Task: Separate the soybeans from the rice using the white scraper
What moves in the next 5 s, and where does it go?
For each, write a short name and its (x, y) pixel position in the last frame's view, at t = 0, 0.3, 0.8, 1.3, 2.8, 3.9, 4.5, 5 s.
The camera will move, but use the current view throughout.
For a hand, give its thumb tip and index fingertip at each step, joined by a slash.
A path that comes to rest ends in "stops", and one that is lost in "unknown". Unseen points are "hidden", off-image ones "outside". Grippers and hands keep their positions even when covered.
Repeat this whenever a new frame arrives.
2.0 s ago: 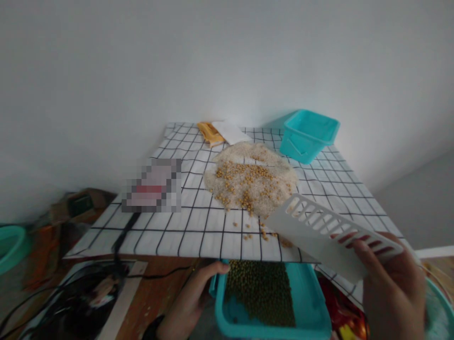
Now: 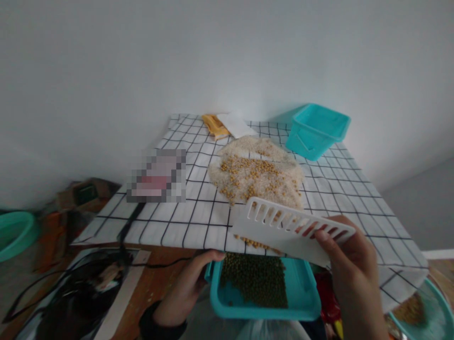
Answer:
white slotted plastic scraper: (291, 230) (304, 243) (359, 213) (370, 225) (331, 230) (329, 233) (329, 228) (317, 229)
left hand: (211, 277)/(221, 258) (213, 274)/(220, 259) (219, 269)/(225, 260) (221, 259)/(229, 263) unknown
right hand: (315, 231)/(311, 234) (329, 239)/(327, 241) (390, 220)/(398, 225) (400, 231)/(405, 236) (356, 234)/(357, 236) (356, 236)/(355, 239) (353, 229)/(358, 231) (342, 231)/(345, 232)

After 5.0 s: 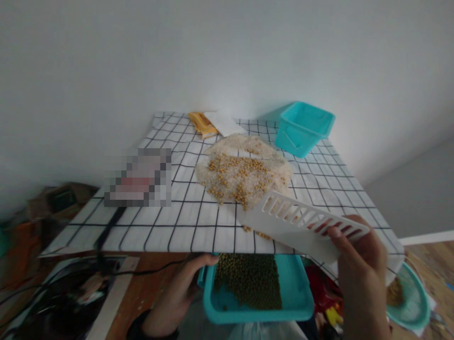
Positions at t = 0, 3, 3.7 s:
white slotted plastic scraper: (304, 225) (361, 235) (358, 233)
teal plastic tub of soybeans: (255, 286) hidden (264, 294)
right hand: (327, 225)/(331, 226) (386, 241)/(396, 250) (382, 236)/(391, 243)

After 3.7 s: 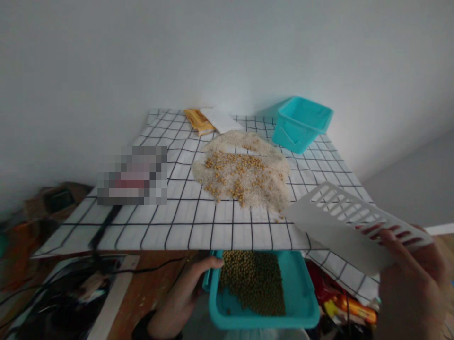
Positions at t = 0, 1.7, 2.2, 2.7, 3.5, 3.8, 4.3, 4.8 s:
white slotted plastic scraper: (353, 227) (353, 224) (349, 225) (344, 226) (327, 237) (308, 222) (303, 197) (296, 192)
teal plastic tub of soybeans: (262, 287) (260, 288) (260, 287) (261, 285) (256, 281) stops
left hand: (218, 261)/(221, 260) (217, 262)/(221, 259) (215, 260)/(221, 263) (214, 262)/(221, 262) (209, 277)/(215, 260) (207, 278)/(214, 261) (210, 257)/(213, 262) (209, 269)/(213, 260)
right hand: (377, 229)/(385, 236) (378, 230)/(393, 246) (373, 228)/(382, 231) (368, 228)/(375, 230) (348, 234)/(348, 230) (326, 221)/(330, 221) (324, 195)/(328, 199) (315, 193)/(320, 196)

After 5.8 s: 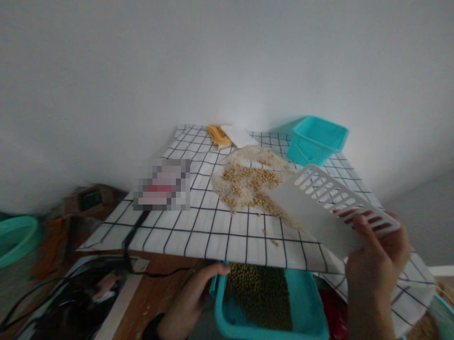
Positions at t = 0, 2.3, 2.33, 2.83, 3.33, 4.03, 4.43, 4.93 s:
white slotted plastic scraper: (330, 208) (335, 208) (335, 209) (335, 228) (329, 230) (321, 238) (323, 254) (299, 198)
left hand: (221, 294)/(223, 275) (222, 291)/(230, 276) (222, 291)/(229, 276) (224, 281)/(227, 275) unknown
right hand: (356, 215)/(361, 221) (360, 217)/(366, 223) (359, 218)/(365, 223) (361, 233)/(365, 238) (355, 236)/(359, 237) (343, 244)/(344, 241) (351, 255)/(344, 259) (315, 203)/(316, 205)

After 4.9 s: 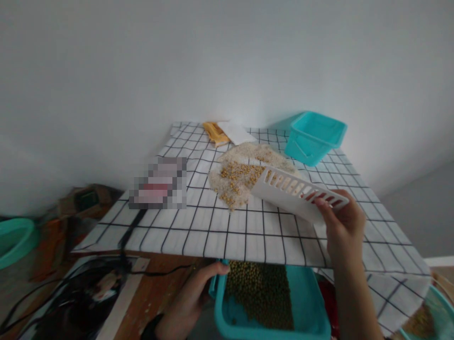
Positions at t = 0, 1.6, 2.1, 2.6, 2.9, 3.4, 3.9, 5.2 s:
white slotted plastic scraper: (298, 194) (313, 202) (315, 207) (323, 222) (320, 222) (310, 218) (305, 224) (305, 212)
right hand: (314, 199)/(315, 201) (332, 206)/(335, 207) (336, 211)/(338, 211) (350, 227)/(357, 228) (344, 228)/(348, 227) (331, 224)/(335, 223) (326, 227)/(328, 228) (328, 216)/(332, 216)

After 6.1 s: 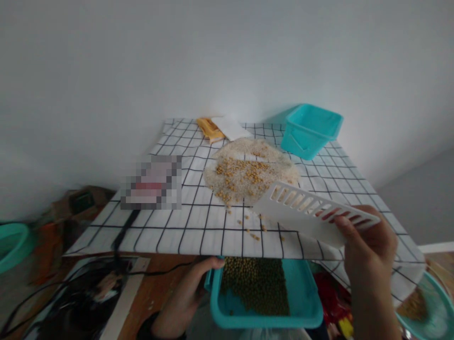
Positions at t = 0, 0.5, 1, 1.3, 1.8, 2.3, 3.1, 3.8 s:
white slotted plastic scraper: (312, 212) (313, 220) (307, 215) (290, 209) (278, 204) (278, 207) (273, 210) (275, 221)
left hand: (215, 265)/(221, 263) (217, 264)/(220, 265) (217, 261)/(220, 266) (216, 262)/(218, 265) (213, 278)/(217, 266) stops
right hand: (333, 215)/(338, 216) (336, 224)/(342, 221) (327, 218)/(330, 217) (311, 212)/(313, 213) (298, 205)/(299, 207) (299, 208)/(300, 207) (293, 210)/(294, 210) (297, 219)/(295, 222)

